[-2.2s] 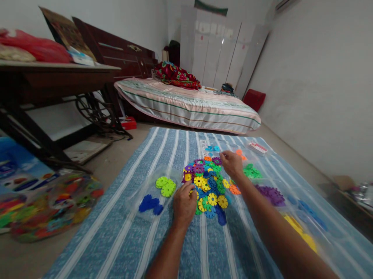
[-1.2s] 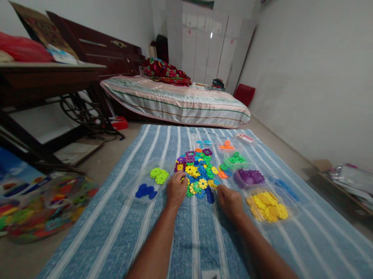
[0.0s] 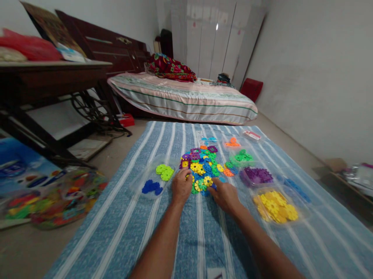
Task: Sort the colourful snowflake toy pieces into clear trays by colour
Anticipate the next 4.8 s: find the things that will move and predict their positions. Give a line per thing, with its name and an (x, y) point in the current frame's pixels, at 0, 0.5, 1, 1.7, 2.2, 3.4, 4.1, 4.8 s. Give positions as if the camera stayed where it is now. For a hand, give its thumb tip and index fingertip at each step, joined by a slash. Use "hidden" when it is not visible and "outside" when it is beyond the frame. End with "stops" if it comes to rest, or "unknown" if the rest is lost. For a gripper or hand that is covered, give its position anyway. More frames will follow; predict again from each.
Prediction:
yellow snowflake piece: (208, 181) (210, 181) (277, 195) hidden hidden hidden hidden hidden
dark blue snowflake piece: (214, 192) (214, 192) (214, 192) (214, 192) (211, 189) (158, 187) hidden hidden
dark blue snowflake piece: (216, 197) (216, 197) (216, 197) (216, 197) (216, 197) (216, 197) (184, 190) (151, 182)
left hand: (189, 175)/(193, 173) (189, 175)/(193, 172) (189, 175)/(193, 173) (189, 175)/(191, 172) (222, 206)/(218, 203) (159, 179)/(160, 182) (217, 197)/(215, 200) (150, 182)/(152, 185)
right hand: (211, 188)/(212, 183) (213, 182)/(213, 187) (271, 193)/(271, 192) (226, 180)/(223, 181) (225, 182)/(221, 183) stops

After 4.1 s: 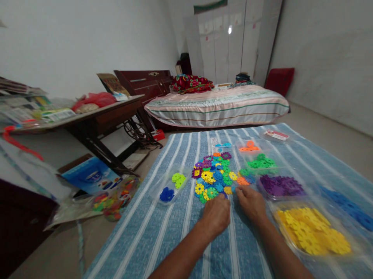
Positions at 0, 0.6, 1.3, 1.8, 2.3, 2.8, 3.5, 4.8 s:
dark blue snowflake piece: (194, 197) (166, 189) hidden hidden hidden hidden hidden hidden
dark blue snowflake piece: (224, 195) (224, 195) hidden hidden (224, 196) (222, 204) (222, 204) (176, 181)
left hand: (227, 207)/(227, 209) (165, 189)/(166, 191) (224, 199)/(224, 198) (225, 208)/(229, 208) (222, 196)/(223, 201) (218, 197)/(221, 200) (162, 193)/(164, 196) (177, 185)/(180, 184)

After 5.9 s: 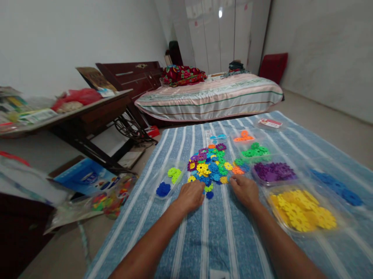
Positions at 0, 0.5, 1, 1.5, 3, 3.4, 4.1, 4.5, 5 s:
dark blue snowflake piece: (210, 195) (196, 189) (183, 183) (170, 178) hidden hidden hidden hidden hidden
lime green snowflake piece: (209, 188) (209, 188) (209, 188) (209, 188) hidden (175, 167) (177, 171) hidden hidden
left hand: (202, 195)/(203, 192) (213, 196)/(208, 192) (210, 197)/(210, 197) (166, 177)/(170, 179) (210, 190)/(213, 189) (173, 170)/(177, 168) (171, 167)/(174, 167) (203, 185)/(206, 187) (211, 195)/(213, 191)

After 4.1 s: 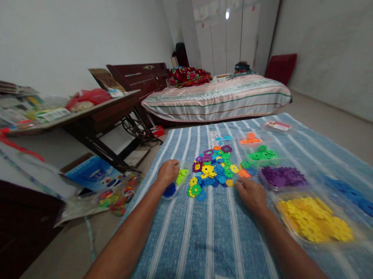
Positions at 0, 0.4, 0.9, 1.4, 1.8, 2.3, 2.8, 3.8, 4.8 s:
left hand: (177, 167)/(179, 167) (208, 187)/(211, 189) (216, 196)/(218, 193) (211, 192)/(214, 187) (216, 192)/(215, 190) (215, 188)/(215, 190) (187, 176)/(188, 179) (170, 180)/(172, 186) (200, 195)/(198, 189)

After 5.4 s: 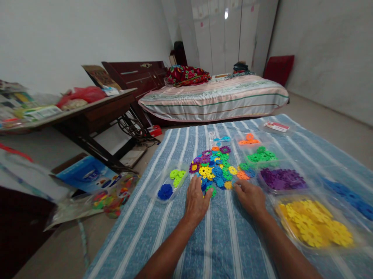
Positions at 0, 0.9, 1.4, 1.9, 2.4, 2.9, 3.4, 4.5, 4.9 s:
pile of mixed-colour snowflake pieces: (213, 169) (213, 169) (213, 169) (220, 175) (222, 174) (222, 178) (222, 178) (222, 182) (224, 181)
purple square toy piece: hidden (208, 161) (213, 164) (228, 209) stops
left hand: (209, 190)/(202, 178) (211, 162)/(203, 160) (216, 164)/(207, 157) (213, 162)/(210, 161) (226, 159)/(219, 153) (234, 156)/(230, 149) (231, 154)/(227, 152) (247, 176)/(248, 173) (233, 180)/(230, 180)
right hand: (237, 185)/(235, 185) (235, 184)/(232, 186) (234, 184)/(231, 186) (232, 184)/(230, 188) (233, 184)/(230, 188) (233, 183)/(231, 187) (233, 183)/(231, 188) (238, 179)/(238, 188) (239, 176)/(238, 188)

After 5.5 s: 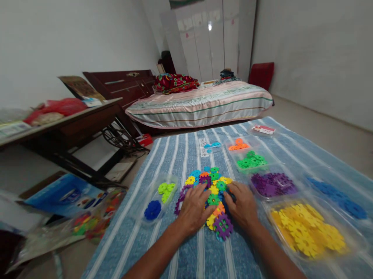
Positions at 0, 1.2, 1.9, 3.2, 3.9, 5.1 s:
pile of mixed-colour snowflake pieces: (209, 198) (187, 218) (183, 215) stops
purple square toy piece: (223, 226) (223, 226) (223, 226) (224, 229) (234, 222) hidden
left hand: (213, 208)/(213, 194) (189, 195)/(192, 192) (187, 192)/(191, 189) (185, 192)/(191, 192) (186, 191)/(191, 191) (183, 192)/(191, 195)
right hand: (227, 193)/(225, 188) (225, 195)/(226, 191) (212, 192)/(213, 194) (227, 235)/(225, 221) (234, 230)/(231, 214) (203, 211)/(199, 209)

